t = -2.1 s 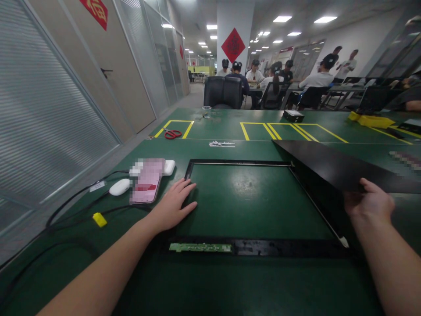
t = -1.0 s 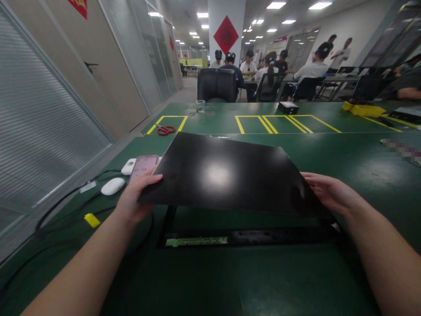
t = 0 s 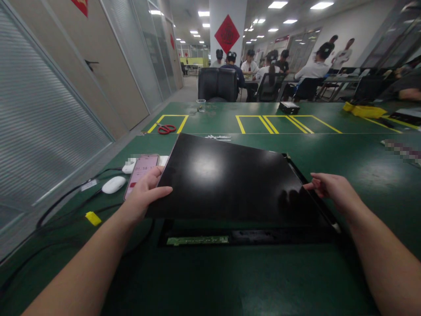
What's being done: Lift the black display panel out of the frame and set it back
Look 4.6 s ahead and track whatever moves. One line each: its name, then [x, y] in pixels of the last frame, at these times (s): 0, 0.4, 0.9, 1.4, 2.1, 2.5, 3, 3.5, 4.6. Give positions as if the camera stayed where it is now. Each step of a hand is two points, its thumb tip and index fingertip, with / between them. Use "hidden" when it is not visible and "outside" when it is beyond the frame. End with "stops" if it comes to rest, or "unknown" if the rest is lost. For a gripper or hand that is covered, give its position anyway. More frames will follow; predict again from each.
black display panel: [236, 180] [237, 182] [239, 185] [240, 186] [241, 188] stops
left hand: [176, 191]/[175, 172] [178, 189]/[177, 176] [185, 194]/[182, 178] [188, 195]/[184, 179] [194, 193]/[186, 183] [194, 193]/[185, 184] [194, 193]/[183, 184] [191, 192]/[181, 187] [186, 193]/[176, 198]

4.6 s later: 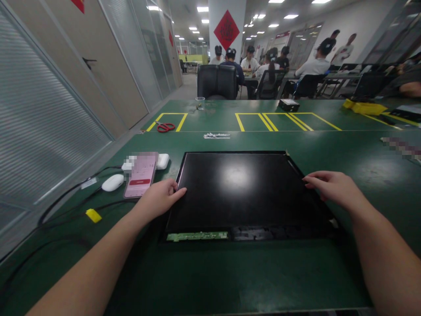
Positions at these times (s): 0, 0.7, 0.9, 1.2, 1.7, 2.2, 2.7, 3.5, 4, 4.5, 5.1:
left hand: [186, 190]/[176, 195] [185, 188]/[176, 193] [181, 183]/[171, 189] [182, 185]/[175, 184] [189, 225]/[199, 222] [185, 228]/[194, 231] [184, 227]/[195, 240] [189, 218]/[196, 222] [176, 188]/[176, 181] [177, 188]/[181, 182] [179, 180]/[177, 171]
right hand: [304, 178]/[304, 182] [306, 178]/[304, 182] [306, 178]/[304, 182] [307, 178]/[305, 183] [306, 179]/[305, 183] [306, 178]/[305, 183] [306, 178]/[305, 183] [307, 177]/[305, 182] [310, 181]/[311, 186] [304, 182]/[307, 183] [304, 183]/[307, 183]

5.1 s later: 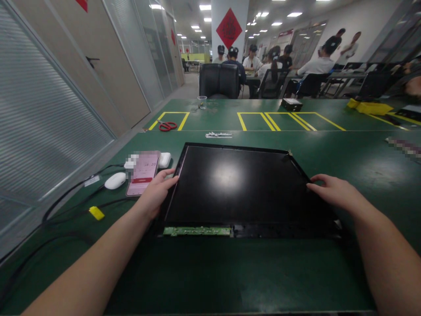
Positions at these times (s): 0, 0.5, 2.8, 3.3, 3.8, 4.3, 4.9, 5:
black display panel: [242, 183] [242, 182] hidden hidden hidden [332, 155] [326, 148] [311, 146]
left hand: [181, 179]/[179, 170] [187, 177]/[173, 167] [196, 196]/[195, 181] [195, 195]/[194, 180] [195, 193]/[194, 180] [195, 194]/[194, 181] [188, 180]/[186, 167] [178, 169]/[176, 157]

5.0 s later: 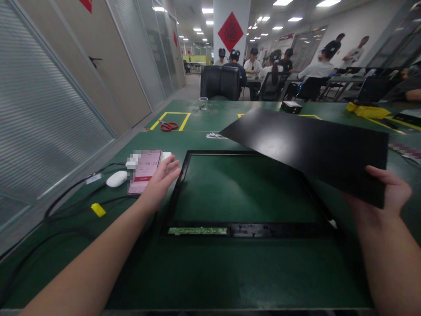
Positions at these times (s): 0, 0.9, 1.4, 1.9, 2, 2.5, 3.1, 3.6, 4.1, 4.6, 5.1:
black display panel: [309, 147] [257, 160] [255, 140] [255, 144] [253, 147] [248, 163] [247, 171] [246, 176] stops
left hand: [179, 168]/[177, 156] [172, 166]/[172, 152] [171, 167]/[161, 147] [179, 171]/[174, 149] [180, 171]/[177, 148] [189, 176]/[188, 157] [187, 180]/[185, 164] [190, 185]/[186, 169] [191, 186]/[188, 166] [192, 188]/[187, 169] unknown
right hand: [360, 169]/[364, 163] [333, 177]/[334, 169] [315, 174]/[320, 161] [314, 174]/[317, 163] [314, 175]/[316, 164] [305, 177]/[304, 167] [300, 180]/[301, 172] [297, 183]/[298, 177] [296, 182]/[300, 177] [296, 181]/[300, 175] [295, 180]/[301, 172]

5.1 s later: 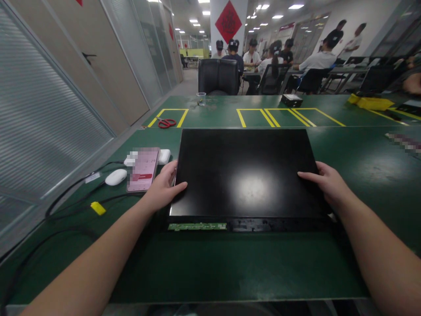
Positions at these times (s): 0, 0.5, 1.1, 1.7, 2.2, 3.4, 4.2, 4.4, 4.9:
black display panel: [247, 171] [244, 174] [242, 178] [242, 178] [243, 178] [243, 178] [244, 173] [246, 168] [247, 163]
right hand: [295, 175]/[301, 166] [291, 175]/[297, 170] [290, 175]/[295, 171] [292, 175]/[295, 169] [293, 175]/[296, 169] [295, 175]/[299, 169] [300, 171]/[305, 165] [303, 169]/[310, 160] [311, 168]/[318, 153]

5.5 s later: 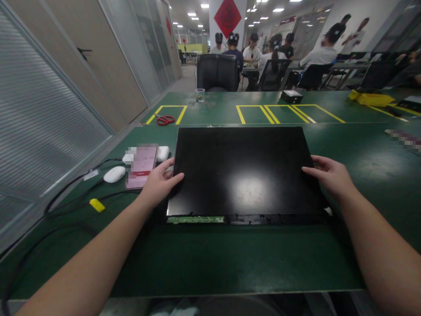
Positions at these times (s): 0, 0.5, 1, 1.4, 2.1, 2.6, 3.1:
black display panel: [243, 169] [242, 172] [241, 176] stops
left hand: [188, 175]/[183, 160] [186, 176]/[183, 161] [186, 179]/[182, 169] [187, 179]/[185, 171] [190, 184]/[188, 170] [182, 207]/[194, 183] [177, 213]/[194, 187]
right hand: [300, 168]/[304, 160] [298, 168]/[301, 164] [292, 172]/[296, 167] [292, 172]/[296, 167] [292, 172]/[295, 169] [296, 173]/[297, 171] [291, 181]/[289, 167]

